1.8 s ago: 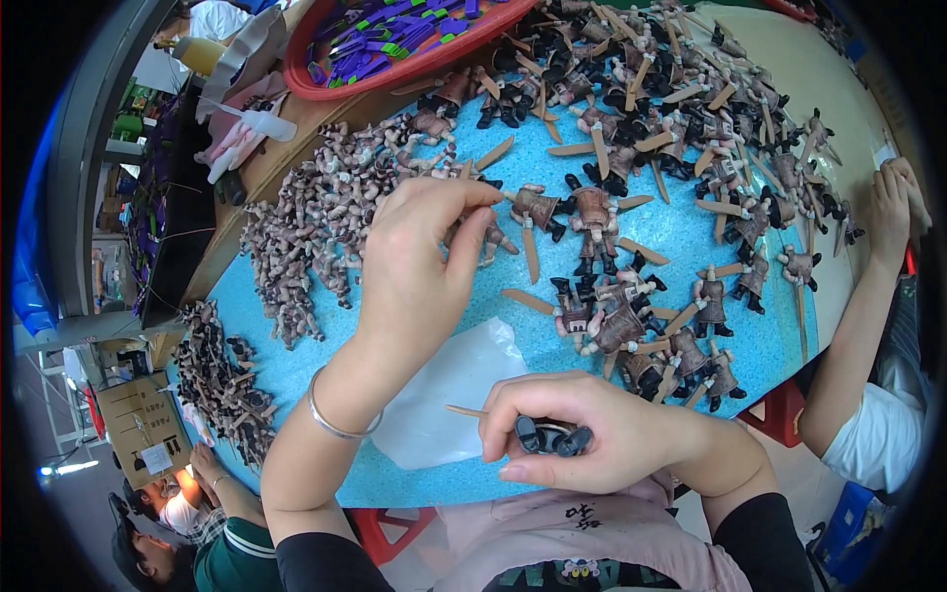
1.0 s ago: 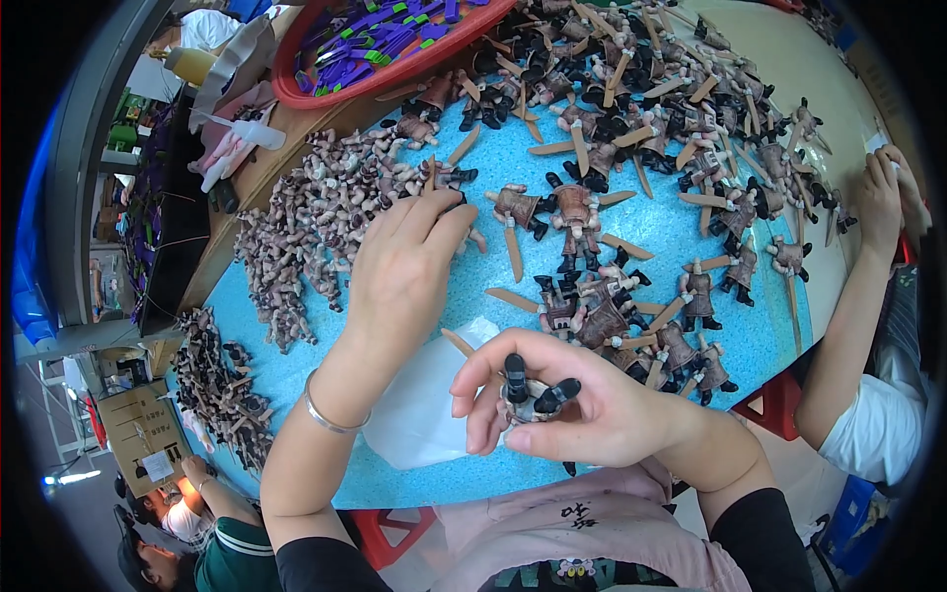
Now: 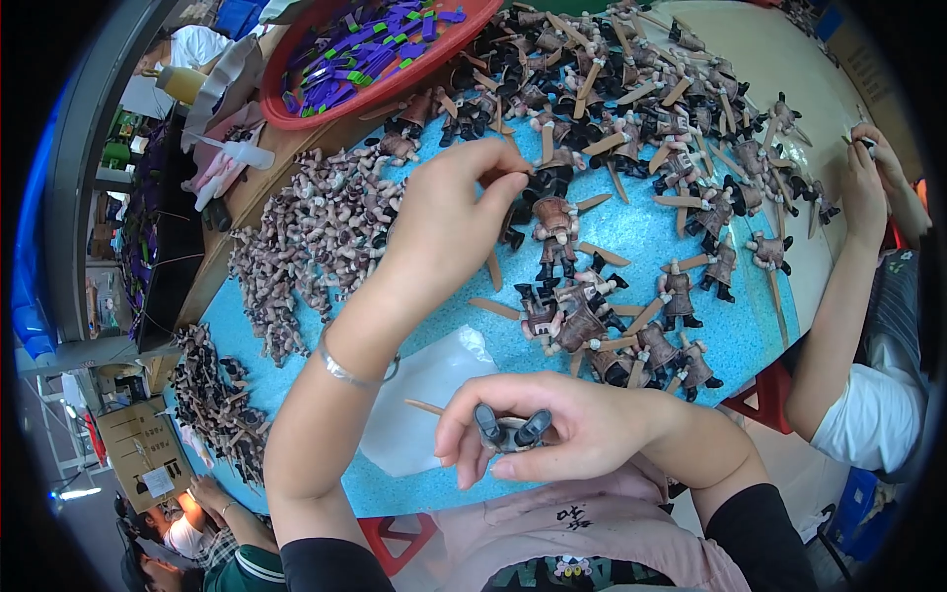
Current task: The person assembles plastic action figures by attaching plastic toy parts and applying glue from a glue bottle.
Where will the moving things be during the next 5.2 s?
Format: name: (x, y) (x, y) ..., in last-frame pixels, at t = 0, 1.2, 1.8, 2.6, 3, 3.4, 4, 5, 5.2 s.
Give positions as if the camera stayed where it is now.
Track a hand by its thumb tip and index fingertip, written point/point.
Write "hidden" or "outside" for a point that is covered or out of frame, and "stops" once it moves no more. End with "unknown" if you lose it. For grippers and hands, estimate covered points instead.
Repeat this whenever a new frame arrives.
brown action figure with black boots: (511, 431) (514, 445) (516, 383) (478, 426) (564, 455) (600, 458) (742, 509) (564, 540) (563, 543)
brown action figure with black boots: hidden hidden hidden (746, 224) (746, 224) (747, 235) (678, 332) (527, 578) (530, 576)
left hand: (520, 184)/(513, 175) (523, 164)/(539, 139) (408, 310)/(429, 297) (458, 423)/(458, 391) (556, 276)/(586, 234) (703, 230)/(742, 203) (606, 363)/(622, 330) (526, 570)/(513, 572) (530, 572)/(532, 581)
right hand: (497, 471)/(450, 452) (510, 480)/(457, 472) (493, 416)/(456, 291) (463, 402)/(418, 363) (509, 421)/(547, 376) (534, 445)/(599, 376) (670, 487)/(770, 364) (559, 575)/(523, 455) (560, 579)/(527, 457)

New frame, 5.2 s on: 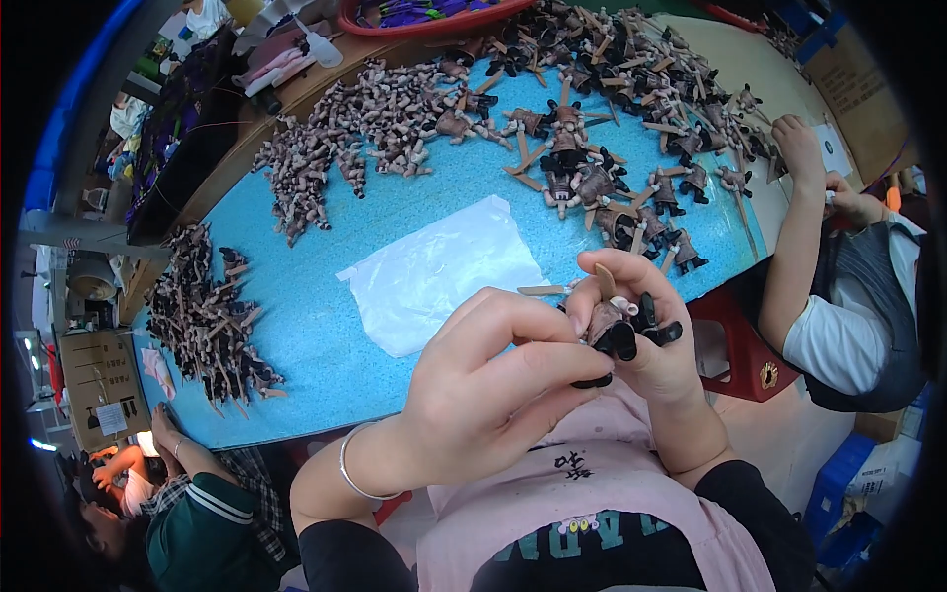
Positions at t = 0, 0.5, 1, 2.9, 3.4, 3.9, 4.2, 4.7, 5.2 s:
brown action figure with black boots: (618, 326) (639, 289) (675, 269) (532, 285) (512, 220) hidden hidden hidden hidden
brown action figure with black boots: (589, 376) (624, 330) (679, 291) (387, 229) (492, 201) (279, 66) hidden hidden hidden
left hand: (579, 396)/(597, 368) (623, 355)/(621, 322) (644, 331)/(682, 290) (390, 228)/(409, 189) (533, 247)/(509, 154) (293, 73)/(265, 76) (288, 58)/(253, 54) (299, 108)/(302, 86) (563, 70)/(554, 28)
right hand: (629, 354)/(571, 248) (642, 306)/(580, 244) (688, 277)/(631, 234) (538, 229)/(493, 208) (546, 170)/(507, 151) (521, 182)/(495, 190) (520, 210)/(505, 216) (450, 201)/(440, 203) (425, 227)/(407, 207)

